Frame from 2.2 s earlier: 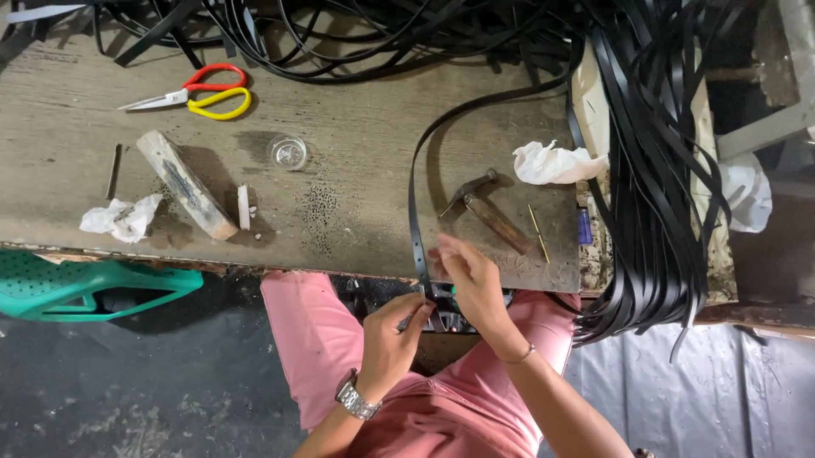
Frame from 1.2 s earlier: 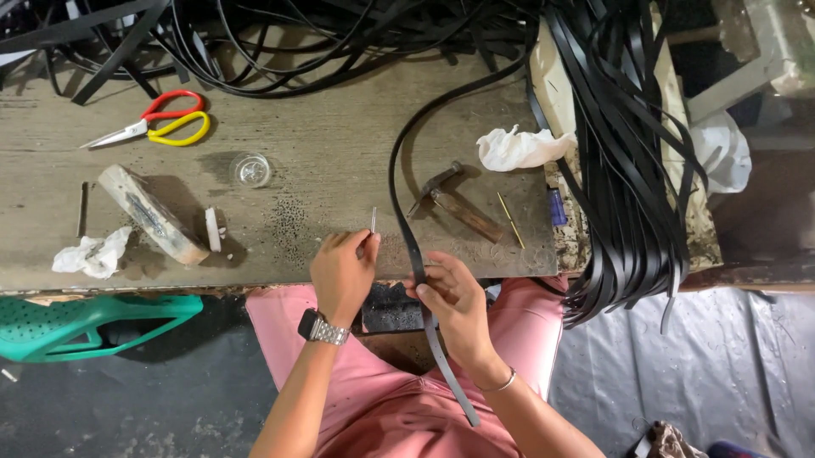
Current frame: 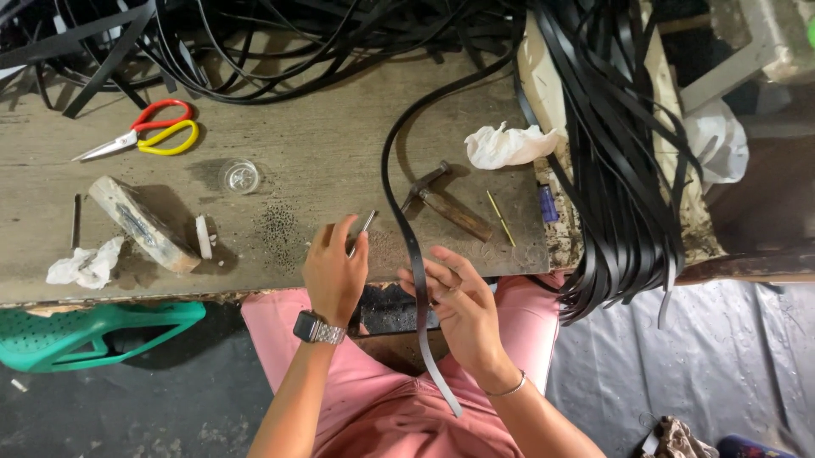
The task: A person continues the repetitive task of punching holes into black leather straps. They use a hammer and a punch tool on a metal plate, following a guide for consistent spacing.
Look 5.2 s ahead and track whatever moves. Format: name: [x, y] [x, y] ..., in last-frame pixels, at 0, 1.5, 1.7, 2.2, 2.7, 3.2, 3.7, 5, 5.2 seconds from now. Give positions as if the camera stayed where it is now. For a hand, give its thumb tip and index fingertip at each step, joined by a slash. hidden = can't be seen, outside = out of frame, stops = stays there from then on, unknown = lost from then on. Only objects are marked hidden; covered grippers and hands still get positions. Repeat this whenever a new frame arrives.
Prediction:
black leather strap: hidden hidden hidden [578, 283] [601, 268] [415, 147] [371, 155] [372, 163] [372, 174]
left hand: [363, 233]/[357, 222] outside [333, 110]/[327, 82] [569, 296]/[576, 294] [592, 318]/[588, 315] [403, 313]/[412, 304] [350, 305]/[374, 301] [363, 286]/[364, 306] [358, 251]/[344, 244]
right hand: [436, 293]/[432, 250] outside [565, 136]/[565, 127] [594, 271]/[610, 257] [621, 233]/[609, 221] [424, 94]/[415, 87] [353, 138]/[360, 138] [383, 267]/[383, 225] [386, 268]/[380, 230]

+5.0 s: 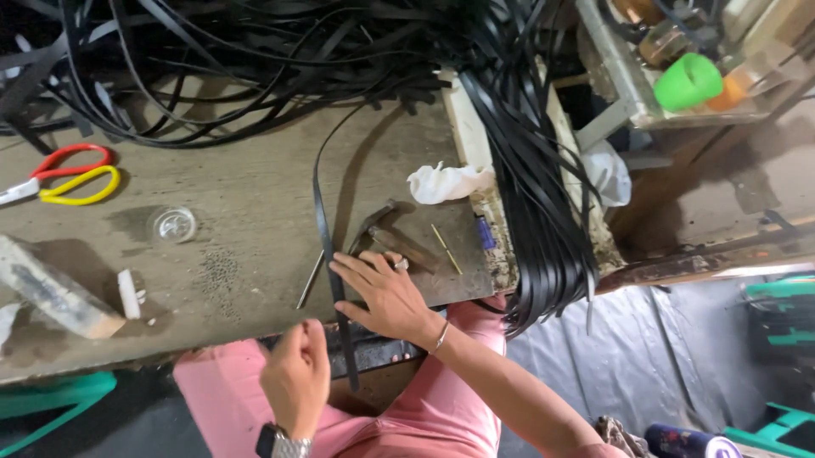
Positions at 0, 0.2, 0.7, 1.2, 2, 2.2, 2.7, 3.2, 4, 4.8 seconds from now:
silver metal hole punch: [311, 280] [311, 280] [296, 269] [294, 272] [318, 277] [319, 277] [320, 278] [325, 277] [337, 281] [336, 284]
wooden-handled hammer: [395, 242] [395, 242] [395, 242] [395, 242] [395, 242] [395, 242] [395, 242] [395, 242] [387, 268] [397, 237]
left hand: [316, 327]/[318, 349] [307, 292]/[292, 286] [303, 291]/[290, 300] [293, 271]/[305, 269] [318, 278]/[317, 269] [320, 277]/[318, 268] [320, 277]/[318, 268] [327, 284]/[327, 279] [337, 290]/[339, 289] [338, 290]/[338, 288]
right hand: [336, 305]/[332, 263] [338, 307]/[330, 268] [335, 323]/[327, 270] [331, 310]/[323, 265] [327, 316]/[324, 263] [329, 305]/[324, 263] [325, 320]/[325, 264] [329, 321]/[326, 265] [388, 295]/[409, 302] [398, 250]/[409, 236]

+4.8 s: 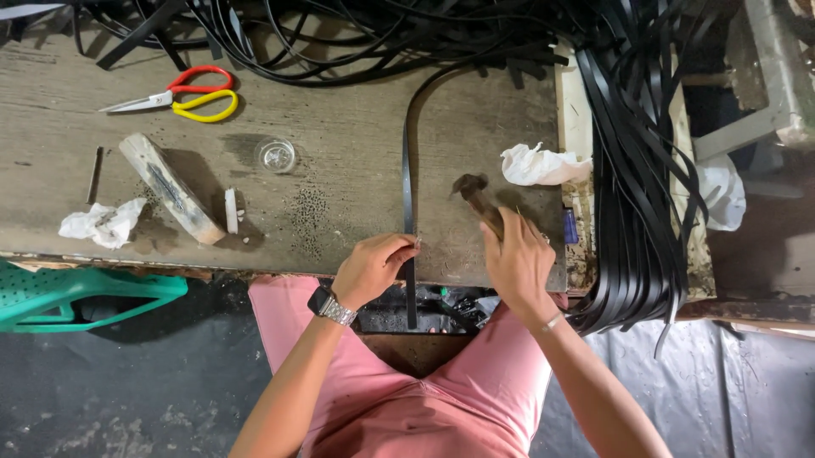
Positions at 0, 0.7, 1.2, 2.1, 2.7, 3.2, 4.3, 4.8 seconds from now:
silver metal hole punch: [416, 243] [394, 224] [404, 229] [411, 237] [416, 240] [416, 243] [413, 242] [408, 235]
wooden-handled hammer: [485, 210] [478, 208] [478, 208] [478, 208] [486, 226] [457, 244] [482, 208] [482, 208]
left hand: [417, 249]/[416, 248] [394, 222]/[398, 224] [407, 230]/[408, 233] [412, 239]/[411, 242] [412, 246]/[413, 245] [411, 248]/[411, 250] [413, 245]/[412, 250] [409, 237]/[409, 243]
right hand: [482, 223]/[496, 211] [409, 271]/[415, 243] [410, 275]/[415, 244] [413, 266]/[421, 247] [474, 246]/[487, 252] [451, 273]/[467, 264] [408, 264]/[419, 244] [407, 276]/[417, 246]

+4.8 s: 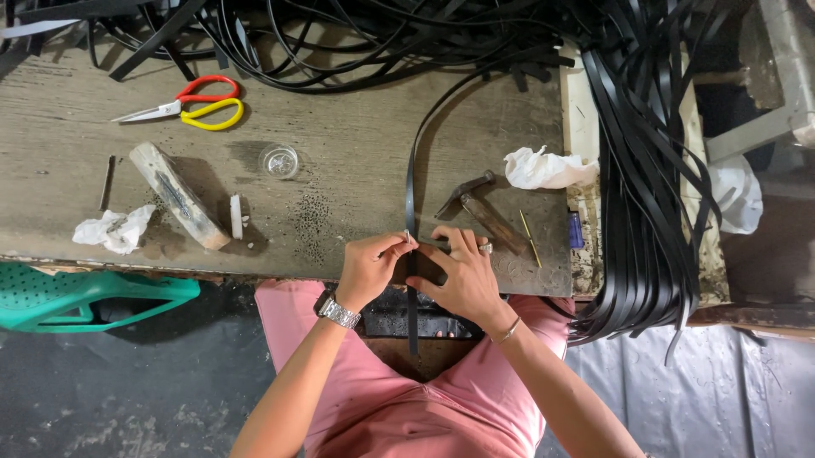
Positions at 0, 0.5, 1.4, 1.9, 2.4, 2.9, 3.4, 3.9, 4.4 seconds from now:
silver metal hole punch: [410, 240] [411, 240] [413, 239] [418, 243] [418, 247] [418, 242] [393, 228] [407, 235] [409, 237]
wooden-handled hammer: [485, 214] [485, 214] [485, 214] [477, 232] [458, 251] [473, 208] stops
left hand: [412, 243]/[411, 248] [414, 242]/[413, 248] [414, 245]/[414, 249] [415, 248]/[416, 246] [415, 250]/[413, 256] [416, 248]/[418, 249] [396, 227]/[402, 233] [412, 238]/[414, 242] [413, 242]/[413, 244]
right hand: [410, 281]/[420, 251] [409, 279]/[420, 250] [438, 251]/[440, 231] [465, 258]/[482, 262] [454, 278]/[472, 284] [475, 227]/[485, 206] [411, 277]/[419, 249] [411, 276]/[420, 249] [422, 270]/[429, 252]

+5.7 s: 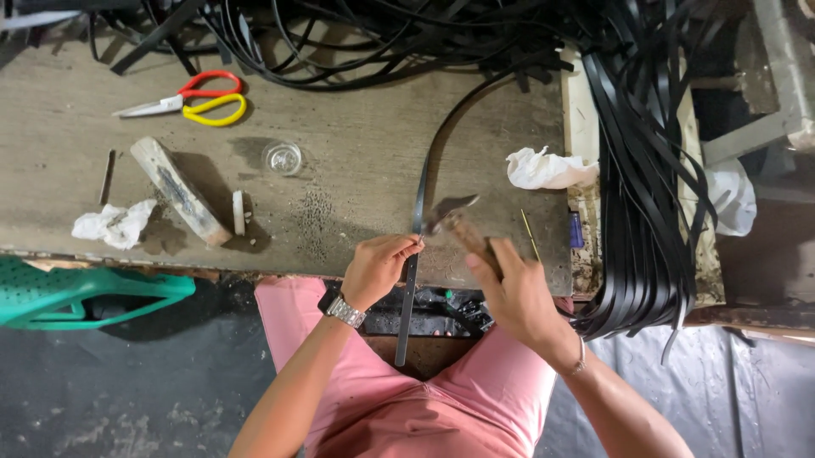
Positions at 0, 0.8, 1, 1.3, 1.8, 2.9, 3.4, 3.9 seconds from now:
silver metal hole punch: [420, 239] [379, 218] [369, 214] [365, 216] [374, 229] [407, 308] stops
wooden-handled hammer: [469, 237] [486, 215] stops
left hand: [418, 246]/[417, 247] [381, 218]/[388, 216] [368, 215]/[377, 214] [366, 217]/[369, 218] [373, 227]/[380, 229] [404, 306]/[409, 316] [407, 313]/[412, 317] [408, 312]/[414, 315]
right hand: [468, 263]/[481, 266] [415, 262]/[421, 233] [422, 255]/[425, 230] [437, 246]/[434, 236] [450, 246]/[443, 242] [435, 329]/[432, 324] [496, 286]/[499, 286] [543, 251]/[547, 255]

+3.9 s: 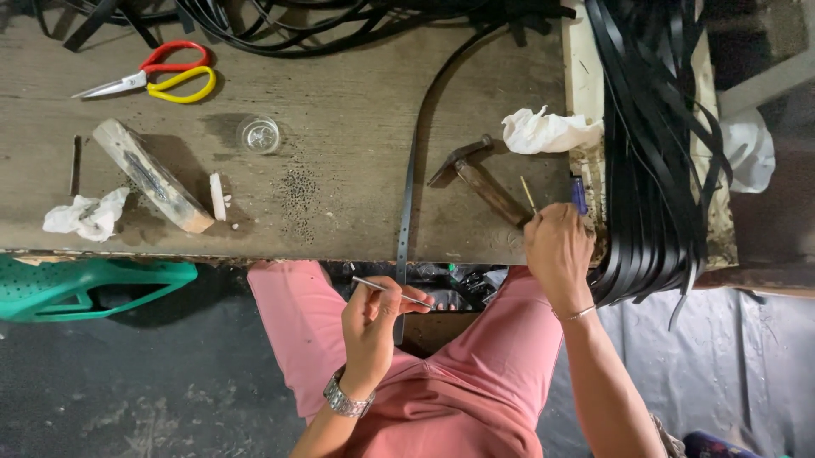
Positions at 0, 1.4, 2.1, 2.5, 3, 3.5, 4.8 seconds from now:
silver metal hole punch: [391, 291] [384, 282] [381, 284] [367, 276] [352, 284] [374, 287] [391, 308]
thin brass rod: [530, 198] [432, 309] [431, 310] [444, 301] [445, 302] [440, 296] [438, 310]
left hand: [395, 292]/[403, 295] [378, 277]/[389, 284] [384, 283]/[392, 283] [368, 279]/[375, 272] [357, 287]/[349, 282] [368, 292]/[371, 286] [399, 307]/[398, 301]
right hand: [542, 219]/[546, 223] [449, 321]/[441, 311] [446, 320]/[440, 319] [458, 312]/[450, 310] [453, 309]/[446, 312] [451, 308]/[441, 305] [459, 316]/[455, 317]

